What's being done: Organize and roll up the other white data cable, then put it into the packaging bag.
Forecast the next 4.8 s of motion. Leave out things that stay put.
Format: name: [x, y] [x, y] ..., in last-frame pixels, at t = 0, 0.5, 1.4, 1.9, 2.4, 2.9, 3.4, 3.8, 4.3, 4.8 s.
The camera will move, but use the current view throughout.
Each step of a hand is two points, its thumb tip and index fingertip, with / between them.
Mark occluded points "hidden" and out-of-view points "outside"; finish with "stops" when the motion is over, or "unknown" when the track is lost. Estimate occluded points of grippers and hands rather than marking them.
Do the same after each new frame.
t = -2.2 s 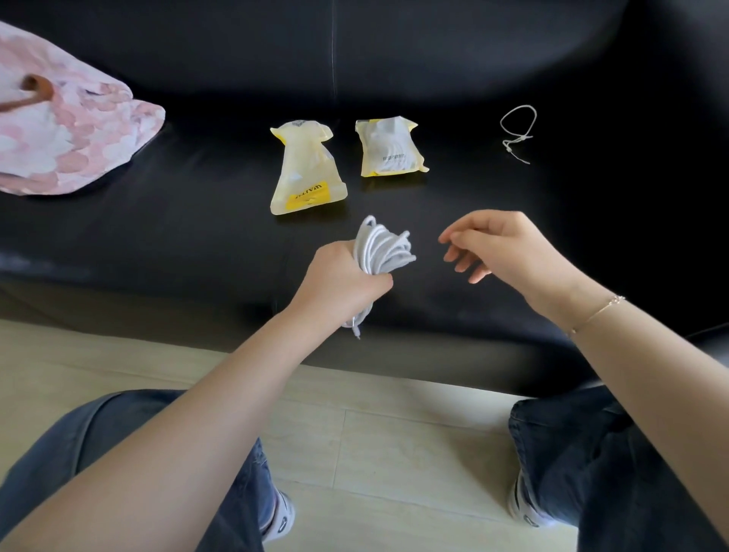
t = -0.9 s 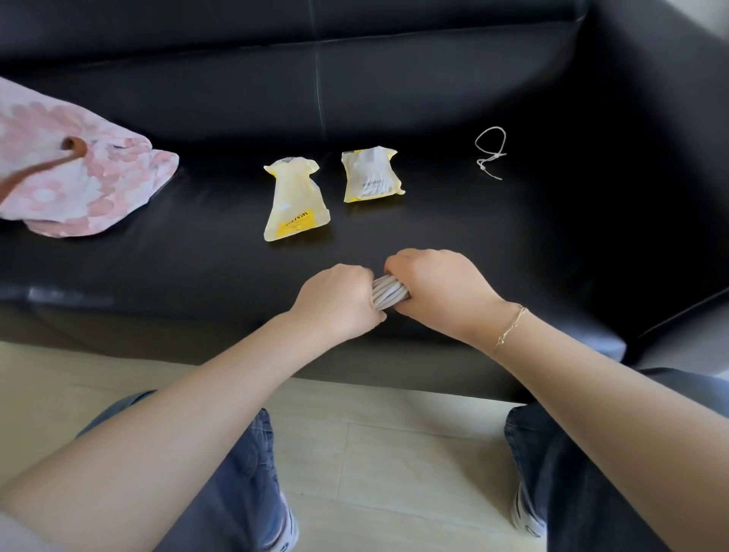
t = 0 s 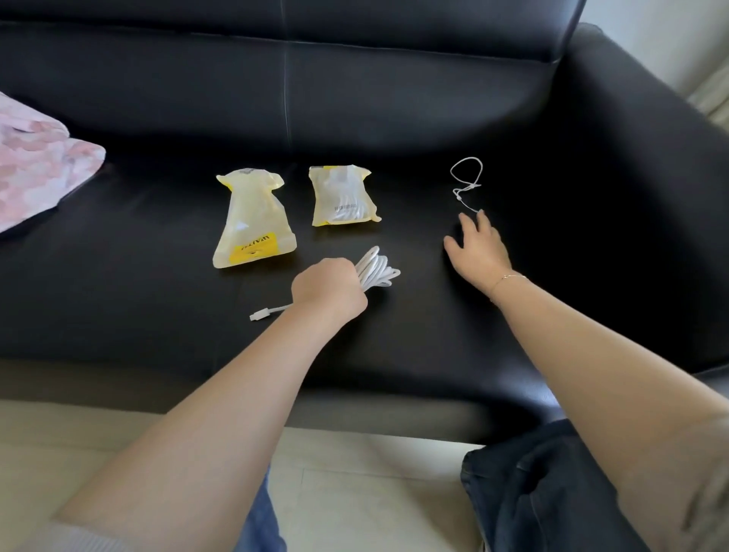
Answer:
coiled white data cable: [362, 277] [366, 273] [361, 265] [378, 282] [356, 281] [339, 276] [335, 272] [383, 287] [353, 265] [379, 278]
thin white cable tie: [467, 184] [461, 186] [419, 291] [405, 306] [399, 309] [389, 309] [394, 308] [426, 300] [407, 304] [419, 296]
left hand: [349, 289]/[344, 282] [351, 289]/[347, 285] [379, 269]/[358, 281] [374, 299]/[360, 292] [349, 289]/[339, 279] [323, 285]/[315, 269] [321, 284]/[311, 267] [378, 293]/[374, 289] [374, 271]/[359, 273] [387, 296]/[379, 271]
right hand: [448, 239]/[465, 216] [438, 231]/[450, 215] [403, 301]/[433, 294] [425, 296]/[428, 293] [430, 315]/[428, 306] [432, 321]/[440, 322] [447, 320]/[449, 323] [440, 301]/[441, 304] [442, 300]/[440, 305] [444, 289]/[443, 300]

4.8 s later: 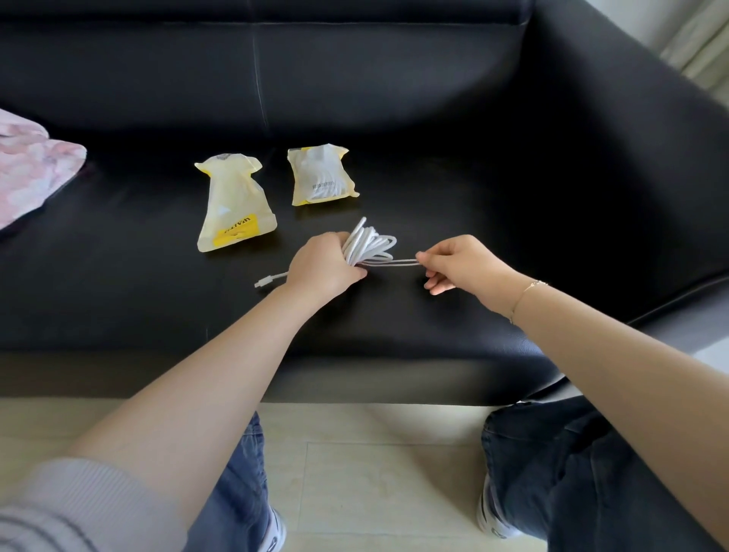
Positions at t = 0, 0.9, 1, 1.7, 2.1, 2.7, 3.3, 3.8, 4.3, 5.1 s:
coiled white data cable: [358, 249] [375, 262] [373, 263] [379, 262] [371, 258] [377, 262] [342, 258] [351, 243] [361, 241] [365, 249]
thin white cable tie: [395, 263] [414, 260] [415, 258] [413, 232] [425, 254] [394, 224] [391, 236] [394, 244] [413, 264] [415, 277]
left hand: [366, 266]/[358, 244] [377, 278]/[365, 260] [376, 279]/[367, 258] [377, 269]/[356, 249] [377, 276]/[360, 248] [376, 272]/[357, 247] [361, 257]/[335, 252] [375, 268]/[324, 204] [376, 257]/[331, 203] [386, 265]/[338, 238]
right hand: [420, 255]/[419, 265] [443, 218]/[437, 231] [440, 219]/[432, 231] [416, 200]/[419, 219] [454, 239]/[451, 243] [406, 186]/[401, 205] [413, 210]/[418, 223] [419, 237]/[434, 242] [452, 272]/[447, 274] [443, 285]/[446, 291]

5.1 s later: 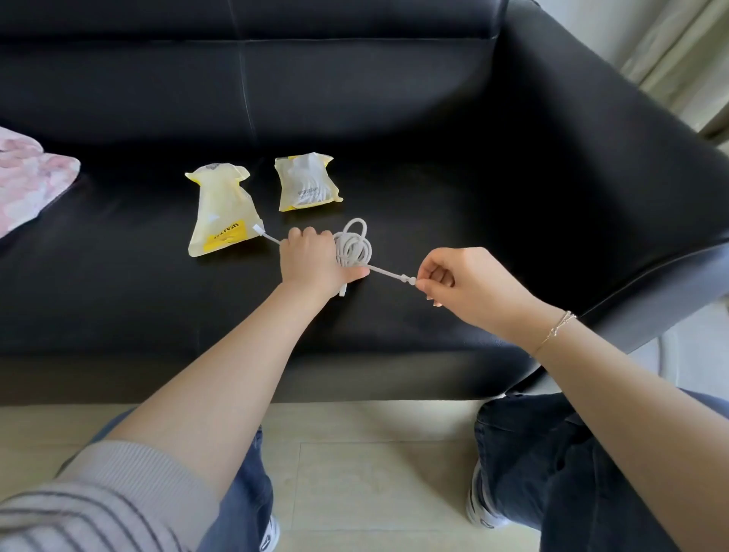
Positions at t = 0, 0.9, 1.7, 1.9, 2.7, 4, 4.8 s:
coiled white data cable: [349, 250] [345, 248] [348, 259] [348, 253] [356, 265] [346, 262] [349, 252]
thin white cable tie: [393, 274] [390, 269] [390, 279] [386, 287] [394, 278] [391, 253] [387, 243]
left hand: [368, 265]/[323, 241] [362, 270]/[330, 212] [361, 286]/[338, 219] [367, 270]/[336, 230] [366, 283]/[364, 269] [363, 263]/[357, 256] [341, 271]/[328, 232]
right hand: [419, 281]/[422, 287] [426, 274]/[426, 279] [416, 282]/[421, 288] [413, 291]/[418, 295] [427, 274]/[429, 279] [429, 247]/[428, 253] [414, 237]/[414, 244]

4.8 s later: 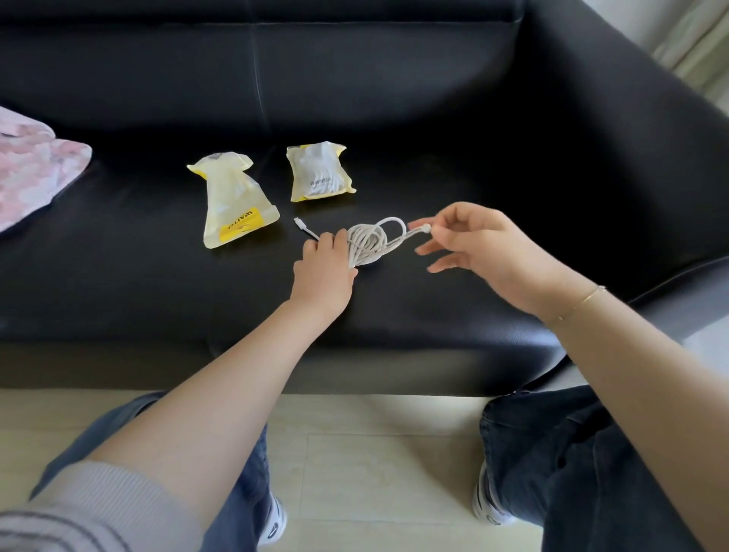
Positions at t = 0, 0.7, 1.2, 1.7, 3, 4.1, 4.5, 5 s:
coiled white data cable: [362, 245] [380, 257] [387, 265] [391, 265] [388, 256] [363, 229] [369, 236] [372, 247]
thin white cable tie: [403, 237] [419, 257] [412, 268] [426, 269] [394, 222] [387, 260] [406, 278] [411, 284]
left hand: [354, 264]/[341, 224] [371, 276]/[376, 254] [394, 283]/[380, 269] [389, 283]/[389, 238] [385, 251]/[377, 260] [370, 254]/[341, 232] [364, 254]/[349, 227] [383, 266]/[355, 237]
right hand: [431, 232]/[431, 238] [422, 221]/[419, 230] [409, 232]/[401, 242] [417, 232]/[418, 235] [400, 162]/[389, 165] [395, 270]/[412, 285] [417, 253]/[427, 243] [396, 248]/[404, 251]

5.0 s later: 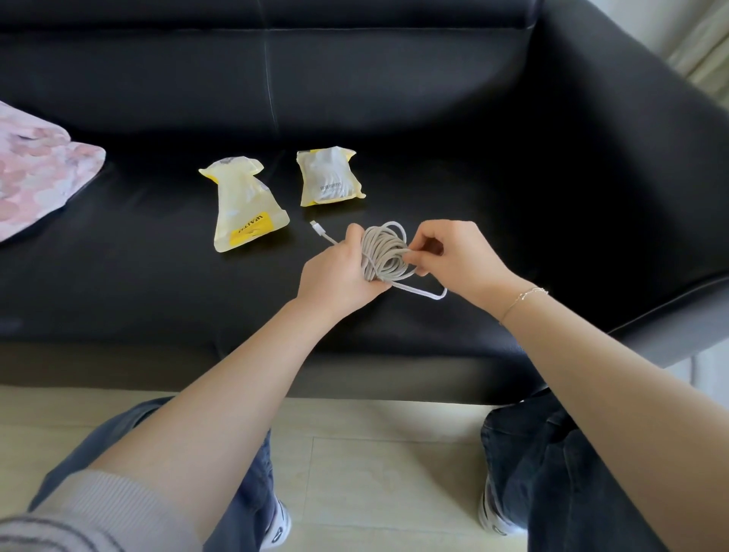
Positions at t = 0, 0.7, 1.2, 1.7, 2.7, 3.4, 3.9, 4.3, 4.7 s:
coiled white data cable: [382, 254] [382, 283] [378, 267] [368, 253] [378, 260] [321, 234] [294, 257] [296, 254] [308, 264]
thin white cable tie: [420, 291] [431, 301] [421, 289] [397, 260] hidden [335, 229] [309, 256] [307, 249] [317, 265]
left hand: [392, 273]/[365, 243] [399, 305]/[379, 265] [393, 284]/[363, 251] [367, 265]/[355, 234] [384, 279]/[363, 243] [321, 229]/[341, 224] [306, 235]/[324, 247] [301, 235]/[317, 249] [310, 247]/[327, 261]
right hand: [406, 254]/[414, 258] [399, 265]/[409, 268] [404, 273]/[412, 287] [404, 258]/[402, 275] [403, 234]/[389, 255] [384, 265]/[370, 288] [346, 286]/[368, 308] [351, 295]/[369, 316] [367, 243]/[349, 247]

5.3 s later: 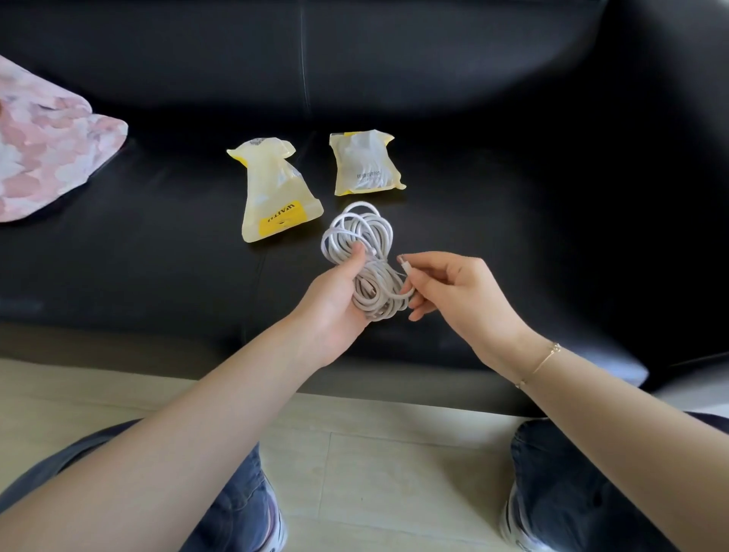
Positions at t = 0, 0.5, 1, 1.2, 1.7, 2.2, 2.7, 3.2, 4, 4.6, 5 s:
coiled white data cable: [369, 262] [367, 258] [375, 258] [378, 256] [388, 271] [375, 256] [380, 253] [374, 252] [380, 279] [398, 289] [397, 299]
thin white cable tie: [371, 254] [377, 255] [388, 259] [395, 262] [402, 275] [397, 260] [401, 259] [394, 260] [398, 281] [408, 296] [392, 291]
left hand: [361, 246]/[384, 255] [357, 242]/[383, 248] [373, 244]/[388, 235] [374, 245]/[390, 232] [388, 261]/[399, 252] [376, 247]/[386, 240] [384, 247]/[386, 228] [380, 247]/[386, 231] [381, 267]/[397, 265] [416, 273]/[424, 276] [419, 293]/[421, 292]
right hand: [413, 272]/[398, 263] [403, 279]/[399, 284] [408, 281]/[403, 284] [408, 283]/[412, 282] [407, 290]/[438, 287] [410, 280]/[407, 282] [410, 271]/[411, 276] [409, 275]/[407, 292] [410, 286]/[407, 296] [433, 243]/[422, 251] [432, 262]/[419, 284]

